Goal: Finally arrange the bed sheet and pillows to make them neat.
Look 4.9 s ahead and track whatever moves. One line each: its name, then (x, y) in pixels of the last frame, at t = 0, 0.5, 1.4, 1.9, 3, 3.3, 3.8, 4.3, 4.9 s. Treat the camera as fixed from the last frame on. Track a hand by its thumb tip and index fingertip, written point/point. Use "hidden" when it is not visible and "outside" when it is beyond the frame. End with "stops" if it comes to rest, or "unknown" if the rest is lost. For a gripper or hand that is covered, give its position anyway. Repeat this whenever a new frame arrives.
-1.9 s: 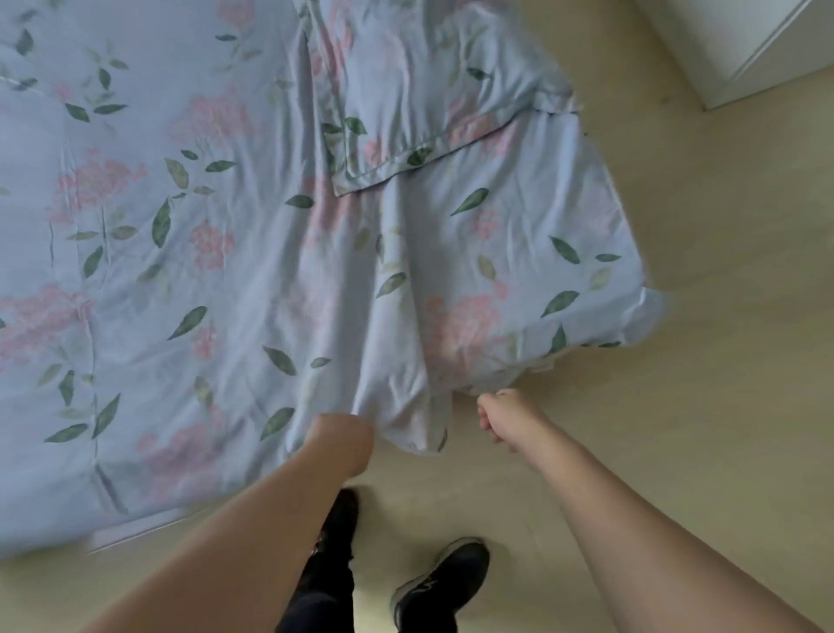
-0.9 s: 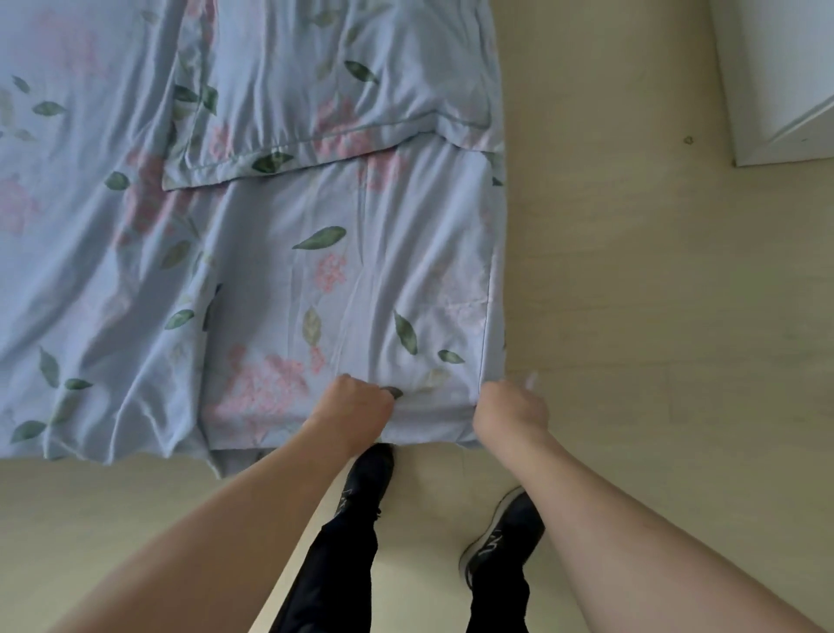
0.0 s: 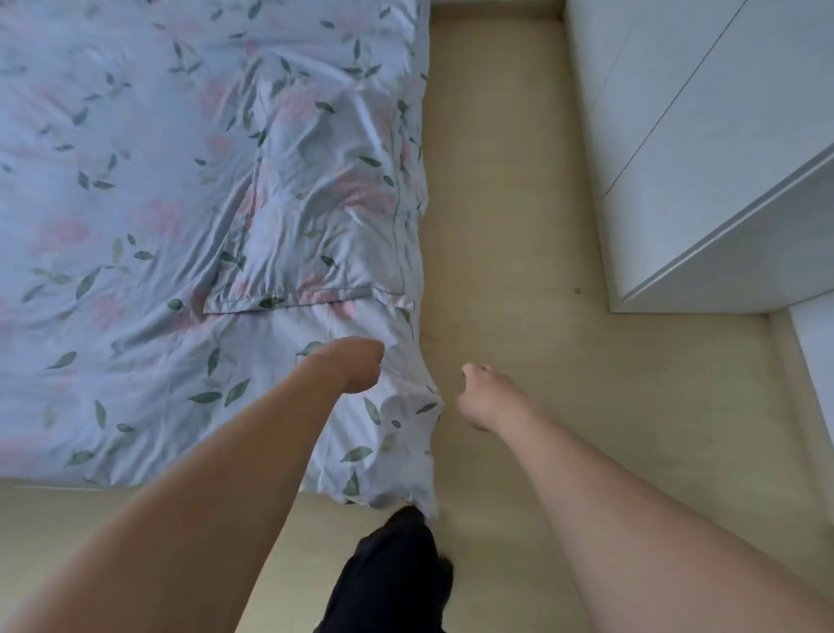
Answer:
floral bed sheet: (130, 222) (130, 222) (130, 222) (130, 222) (130, 222) (130, 222) outside outside outside
left hand: (370, 361)/(372, 363) (436, 129)/(430, 133) outside outside outside outside outside outside outside
right hand: (467, 391)/(466, 373) (519, 165)/(515, 153) outside outside outside outside outside outside outside

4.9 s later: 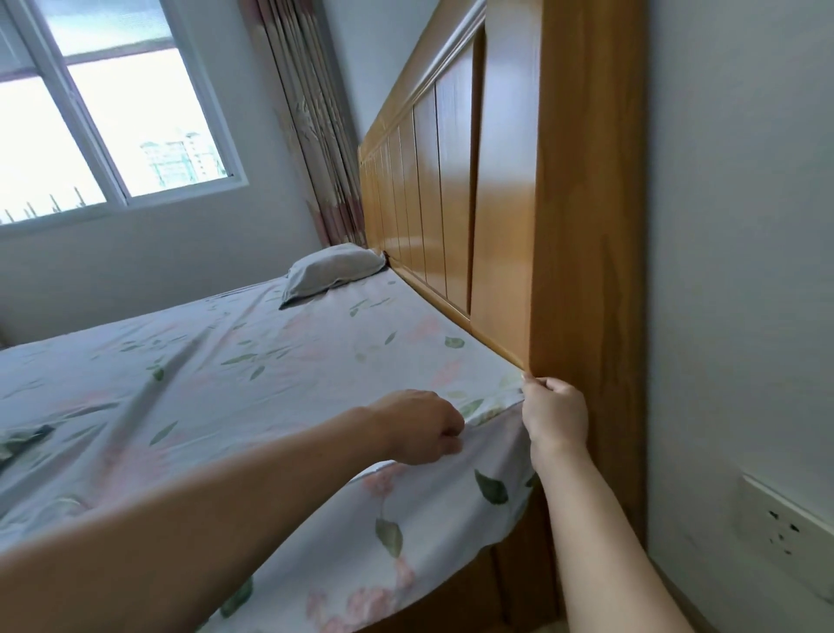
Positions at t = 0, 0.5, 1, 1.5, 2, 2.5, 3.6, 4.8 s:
floral bed sheet: (195, 385) (232, 388) (233, 392) (173, 402) (46, 435) outside (106, 411) (202, 428)
left hand: (461, 434)/(442, 440) (468, 463)/(451, 467) (469, 474)/(450, 476) (294, 459)/(300, 459) (142, 590)/(136, 573) (105, 576)/(92, 587) (159, 461)/(153, 445) outside
right hand: (532, 371)/(525, 379) (540, 409)/(530, 425) (550, 413)/(557, 420) (346, 439)/(350, 418) (188, 559)/(221, 503) (200, 550)/(208, 550) (205, 449)/(230, 419) outside

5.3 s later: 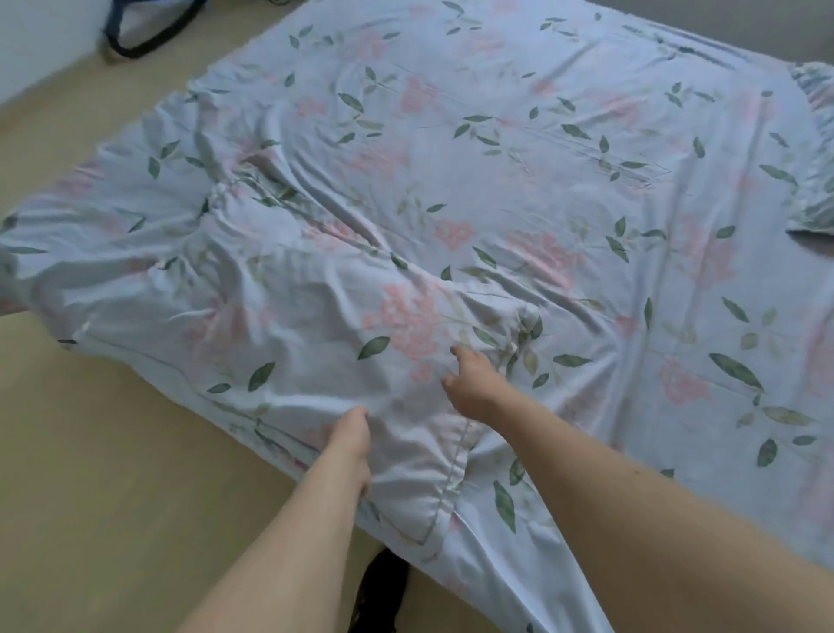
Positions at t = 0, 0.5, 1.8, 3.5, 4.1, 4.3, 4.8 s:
floral bed sheet: (521, 183) (521, 183) (521, 183) (521, 183) (521, 346) (514, 351) (515, 342)
floral pillow: (326, 346) (297, 324) outside outside stops
left hand: (375, 417)/(372, 433) (335, 401)/(344, 412) outside (652, 531)/(645, 515) (425, 553)/(442, 511) (390, 531)/(416, 512) (413, 537)/(442, 519)
right hand: (448, 370)/(456, 342) (432, 343)/(442, 345) unknown

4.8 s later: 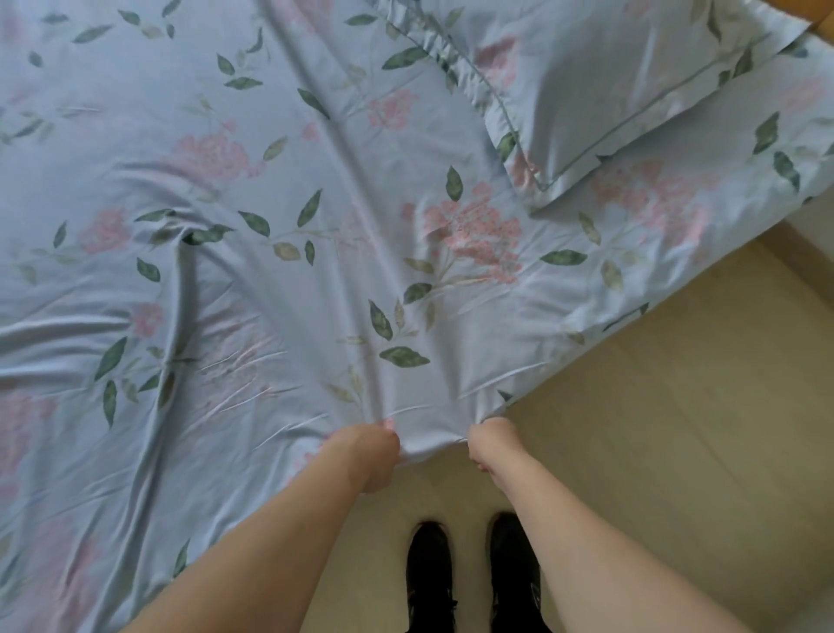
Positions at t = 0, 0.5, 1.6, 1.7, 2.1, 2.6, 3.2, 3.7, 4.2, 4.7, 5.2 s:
floral bed sheet: (235, 235) (53, 252) outside outside outside outside outside outside outside outside outside
left hand: (378, 453)/(386, 411) (248, 497)/(266, 481) outside (90, 631)/(101, 617) (73, 629)/outside outside outside outside outside outside outside
right hand: (472, 437)/(468, 433) (407, 451)/(421, 441) (217, 559)/(228, 542) (213, 551)/(228, 533) (193, 569)/(206, 556) outside outside outside outside outside outside

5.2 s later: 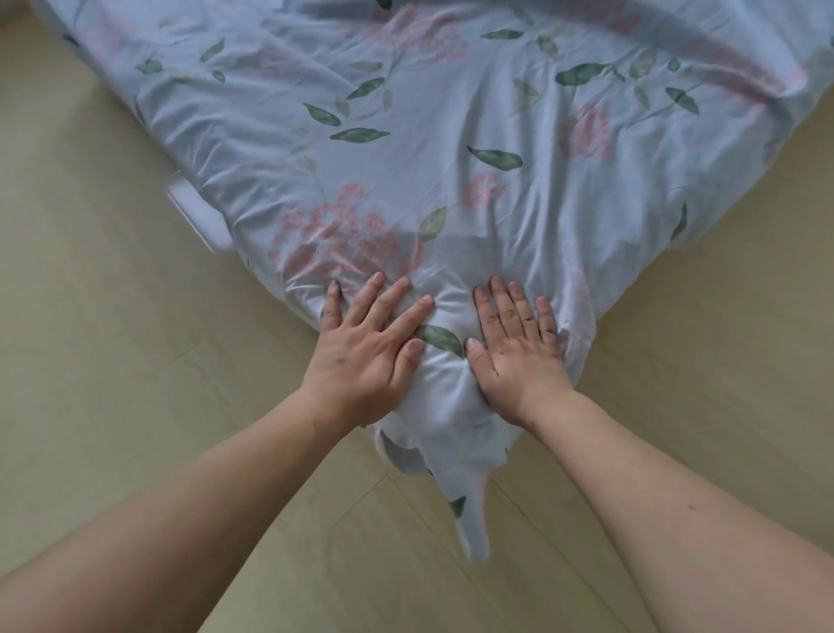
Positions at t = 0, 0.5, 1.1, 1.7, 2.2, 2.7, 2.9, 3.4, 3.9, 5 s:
floral bed sheet: (443, 131) (372, 163) (296, 132) (112, 174) (133, 203) (180, 192) (203, 180) (310, 123) (315, 170) (295, 48)
left hand: (418, 336)/(425, 297) (412, 339)/(423, 295) (299, 296)/(321, 276) (194, 299)/(224, 291) (234, 367)/(256, 357) (267, 393)/(282, 381) (297, 377)/(298, 383) (435, 393)/(424, 400) (419, 398)/(401, 415) (172, 248)/(194, 223)
right hand: (474, 337)/(483, 283) (477, 334)/(481, 287) (387, 390)/(411, 378) (343, 445)/(355, 485) (353, 507)/(359, 547) (371, 455)/(372, 489) (451, 401)/(449, 416) (543, 355)/(526, 369) (538, 381)/(524, 403) (301, 221)/(347, 191)

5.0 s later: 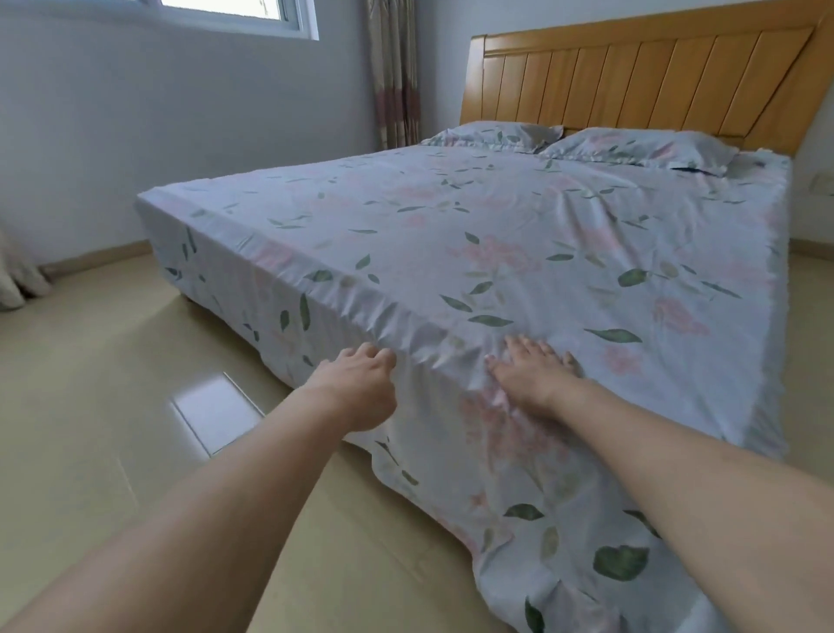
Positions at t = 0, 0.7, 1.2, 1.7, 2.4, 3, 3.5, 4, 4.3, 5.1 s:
floral bed sheet: (495, 235) (452, 219) (382, 215) (348, 208) (306, 187) (325, 201) (374, 208) (373, 214) (375, 222) (419, 237)
left hand: (387, 377)/(393, 360) (364, 273)/(360, 261) (349, 272)/(359, 262) (308, 291)/(330, 267) (269, 225)/(280, 236) (273, 289)/(285, 289) (403, 360)/(419, 324) (399, 295)/(406, 309) (394, 322)/(394, 335) (483, 373)/(485, 385)
right hand: (488, 353)/(510, 333) (409, 269)/(429, 257) (390, 272)/(417, 263) (325, 310)/(367, 288) (319, 259)/(328, 269) (331, 311)/(348, 318) (476, 396)/(504, 375) (498, 352)/(504, 358) (487, 379)/(494, 372) (626, 464)/(634, 467)

